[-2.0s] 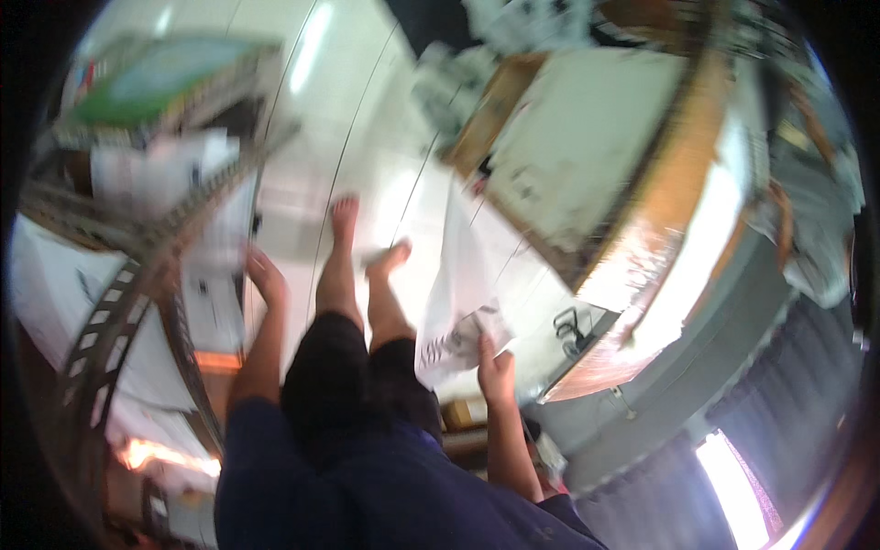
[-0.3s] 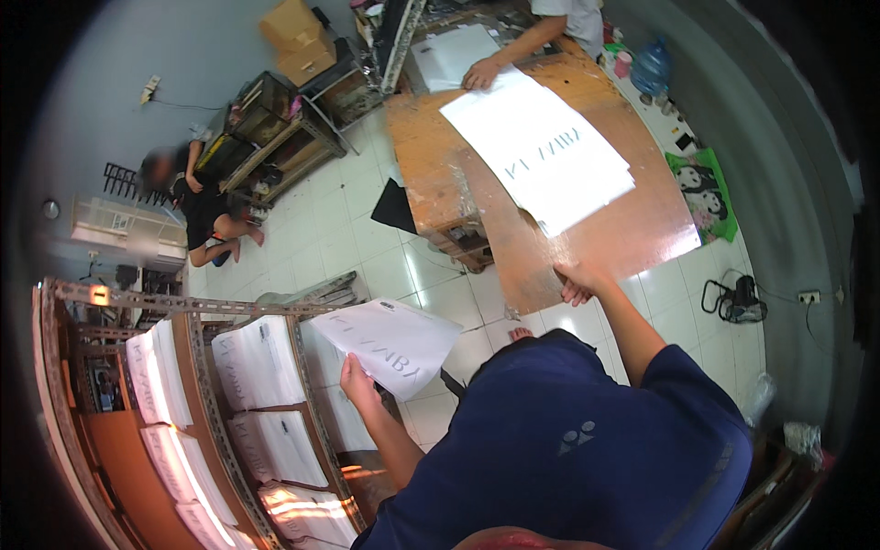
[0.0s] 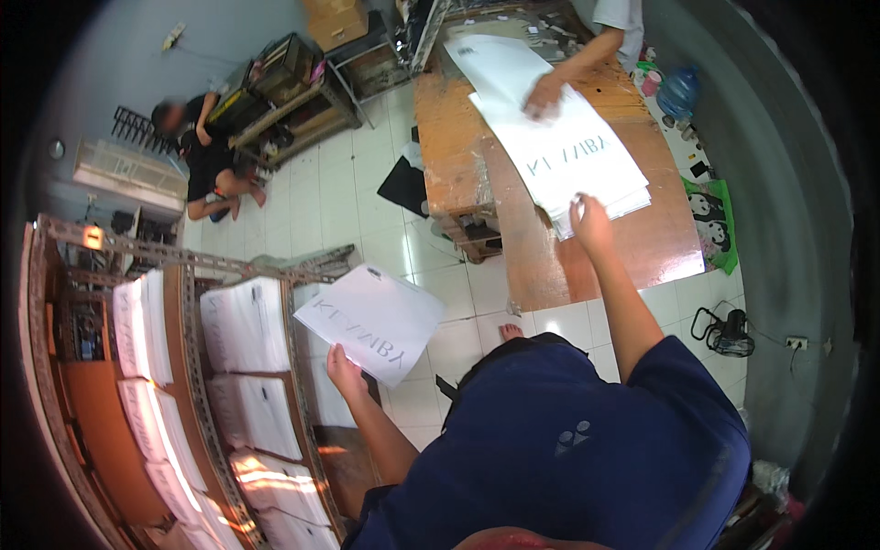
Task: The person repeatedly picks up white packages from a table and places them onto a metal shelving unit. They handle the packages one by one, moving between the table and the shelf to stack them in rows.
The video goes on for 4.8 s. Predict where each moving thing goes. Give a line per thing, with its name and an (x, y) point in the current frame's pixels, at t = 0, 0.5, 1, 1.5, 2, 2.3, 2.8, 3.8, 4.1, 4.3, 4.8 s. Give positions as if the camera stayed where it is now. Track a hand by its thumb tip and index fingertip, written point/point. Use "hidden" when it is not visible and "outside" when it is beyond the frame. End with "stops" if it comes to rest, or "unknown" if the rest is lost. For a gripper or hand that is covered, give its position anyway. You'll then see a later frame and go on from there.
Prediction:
white KLAMBY package: (371, 322) (382, 362) (376, 376) (363, 391) (334, 382) (333, 383) (347, 398) stops
white KLAMBY package: (506, 80) (421, 184) (261, 283) (411, 322) (491, 357) (490, 341) (374, 290) (350, 273) (373, 274) (374, 264) (382, 308)
left hand: (337, 347)/(340, 342) (354, 399)/(358, 396) (355, 396)/(355, 396) (342, 404)/(347, 412) (335, 365)/(333, 370) (322, 379)/(322, 383) (407, 354)/(408, 326) (332, 290)/(338, 288) (331, 297)/(336, 297) (334, 296)/(341, 294) (345, 362)/(345, 356)
right hand: (571, 204)/(578, 196) (541, 191)/(539, 179) (391, 260)/(373, 241) (399, 323)/(394, 312) (455, 339)/(452, 338) (456, 342)/(461, 340) (429, 321)/(439, 299) (556, 263)/(565, 290) (561, 258)/(572, 285) (561, 258)/(570, 287) (569, 173)/(575, 159)

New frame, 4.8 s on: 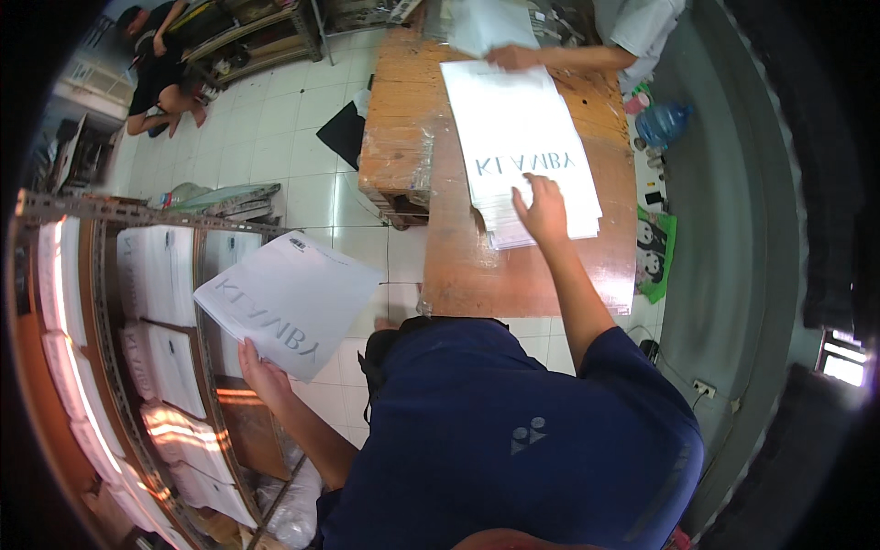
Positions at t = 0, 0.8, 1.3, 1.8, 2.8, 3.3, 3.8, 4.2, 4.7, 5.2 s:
white KLAMBY package: (289, 300) (342, 472) (383, 543) outside outside outside stops
white KLAMBY package: (512, 135) (389, 244) (296, 437) (270, 516) (272, 537) (268, 534) (280, 515) (310, 490) (318, 490) (329, 381)
left hand: (245, 341)/(246, 331) (346, 508)/(342, 500) outside outside outside outside outside outside (324, 480)/(336, 480) (326, 375)/(335, 372)
right hand: (516, 191)/(528, 178) (354, 278)/(363, 268) (279, 451)/(282, 446) (252, 520)/(255, 519) (260, 542)/(262, 541) (254, 542)/(255, 537) (265, 527)/(266, 522) (316, 513)/(314, 502) (343, 499)/(338, 495) (488, 391)/(497, 381)

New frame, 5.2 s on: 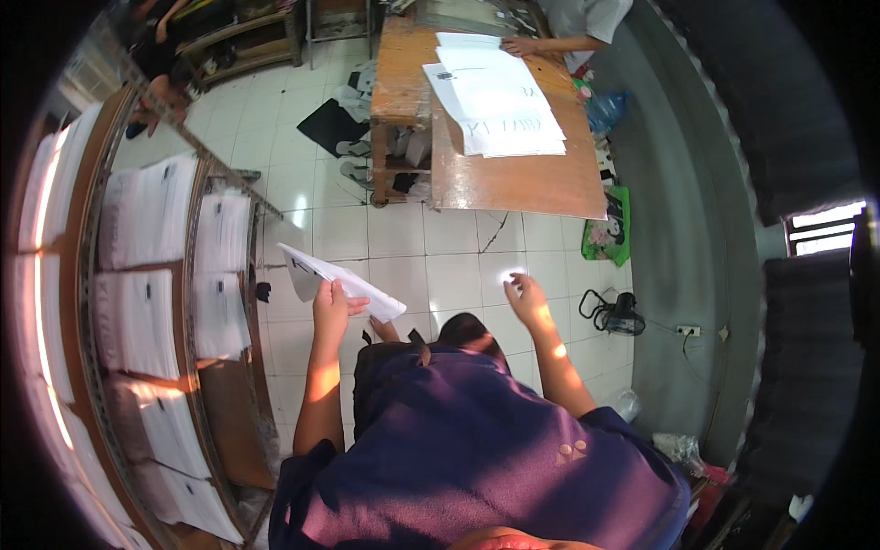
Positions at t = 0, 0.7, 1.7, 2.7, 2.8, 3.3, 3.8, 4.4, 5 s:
white KLAMBY package: (341, 283) (411, 260) outside outside outside outside stops
white KLAMBY package: (461, 103) (479, 113) (382, 266) (329, 527) (339, 527) (404, 471) (523, 453) (484, 297) (490, 251)
white KLAMBY package: hidden hidden hidden hidden hidden hidden hidden (526, 95) (484, 79)
left hand: (337, 280)/(346, 280) (381, 340)/(381, 337) outside outside outside outside (491, 439)/(477, 426) (437, 304)/(433, 304) (447, 333)/(445, 332)
right hand: (507, 285)/(512, 277) (504, 168)/(503, 159) (388, 288)/(391, 288) (325, 520)/(318, 512) (333, 519)/(325, 510) (429, 450)/(417, 440) (499, 435)/(492, 430) (467, 289)/(460, 280) (494, 120)/(492, 119)

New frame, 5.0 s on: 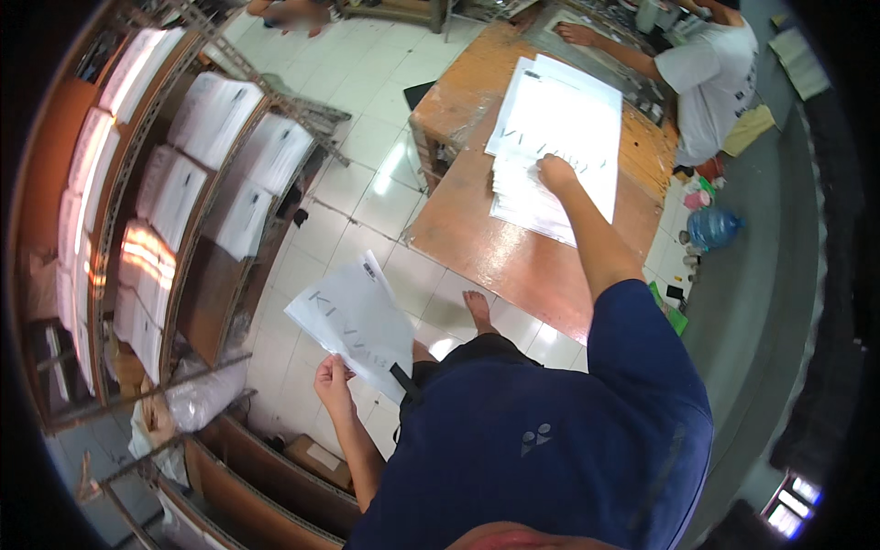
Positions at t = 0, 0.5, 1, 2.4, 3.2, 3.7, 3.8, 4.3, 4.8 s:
white KLAMBY package: (353, 323) (351, 388) (349, 537) outside outside stops
white KLAMBY package: (529, 121) (541, 144) (355, 287) (256, 466) (252, 482) (257, 475) (260, 466) (283, 462) (317, 495)
left hand: (336, 357)/(340, 355) (366, 409)/(365, 405) (381, 536)/(379, 533) outside outside outside outside/(233, 546) (234, 527)/(233, 520) (326, 445)/(328, 433)
right hand: (544, 172)/(544, 170) (525, 110)/(531, 106) (306, 269)/(307, 263) (243, 439)/(244, 432) (244, 456)/(247, 446) (251, 450)/(253, 433) (256, 442)/(258, 426) (291, 431)/(294, 417) (336, 455)/(335, 449)

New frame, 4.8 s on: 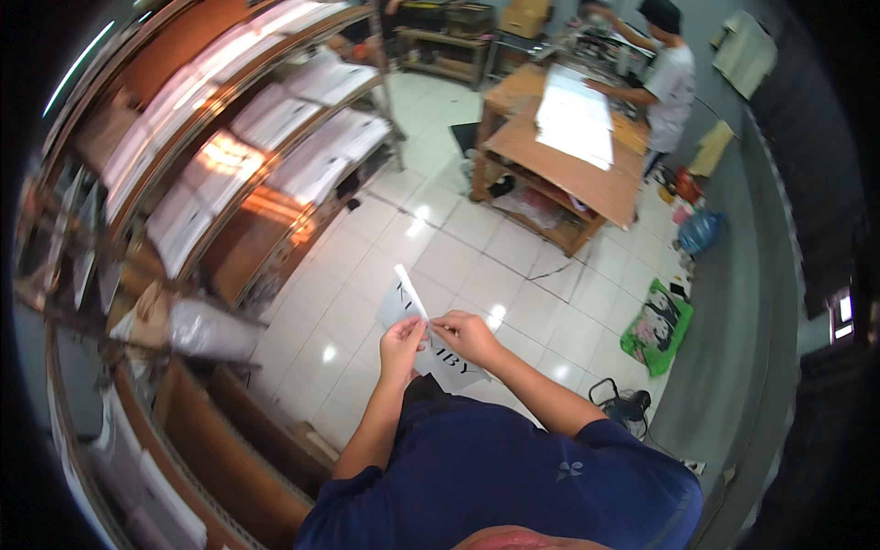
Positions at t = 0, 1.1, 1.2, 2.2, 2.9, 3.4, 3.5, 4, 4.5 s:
white KLAMBY package: (429, 337) (486, 197) (490, 199) (473, 265) (440, 308) (456, 255) (463, 243) (478, 246) (485, 359)
white KLAMBY package: hidden (588, 65) (588, 65) (588, 65) (588, 65) (588, 65) (588, 65) (543, 109) (526, 137)
left hand: (419, 324)/(418, 318) (461, 221)/(461, 224) (464, 222)/(465, 225) (458, 286)/(457, 286) (422, 321)/(426, 322) (427, 280)/(429, 283) (430, 274)/(432, 277) (465, 295)/(467, 300) (498, 399)/(499, 397)
right hand: (436, 329)/(434, 323) (613, 335)/(611, 339) (615, 328)/(612, 333) (531, 229)/(533, 232) (484, 260)/(483, 262) (572, 142)/(572, 143) (580, 138)/(583, 132) (566, 148)/(560, 138) (502, 154)/(500, 147)

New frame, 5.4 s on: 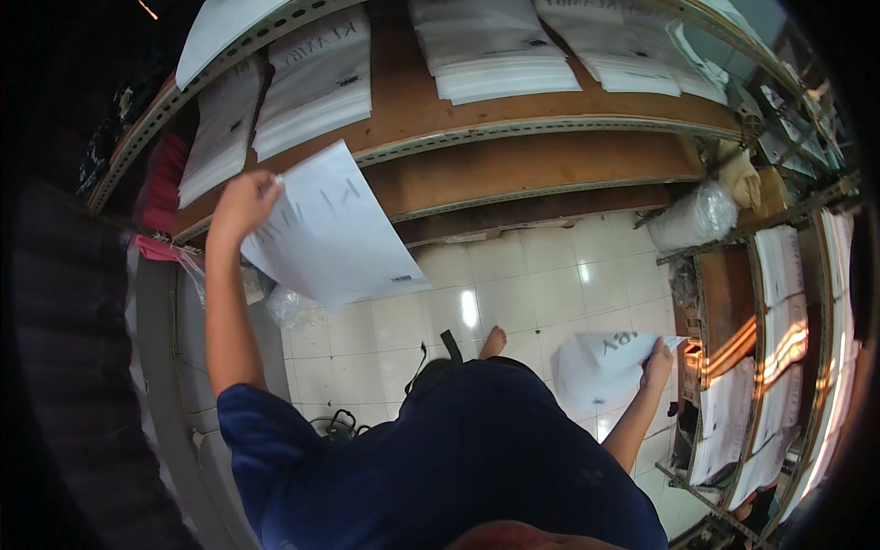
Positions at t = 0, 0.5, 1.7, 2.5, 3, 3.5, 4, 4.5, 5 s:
white KLAMBY package: (330, 231) (315, 128) (351, 87) hidden hidden hidden hidden hidden hidden
white KLAMBY package: (608, 368) (622, 285) (566, 412) outside outside outside outside outside (584, 549)
left hand: (281, 183)/(271, 184) (307, 52)/(296, 53) (523, 232)/(525, 240) (565, 520)/(555, 513) (621, 515)/(618, 510) (591, 513)/(586, 510) (594, 507)/(590, 503) (584, 492)/(578, 489) (537, 472)/(529, 472)
right hand: (662, 337)/(651, 343) (662, 290)/(658, 286) (574, 440)/(567, 439) (546, 522)/(535, 525) outside outside outside outside outside

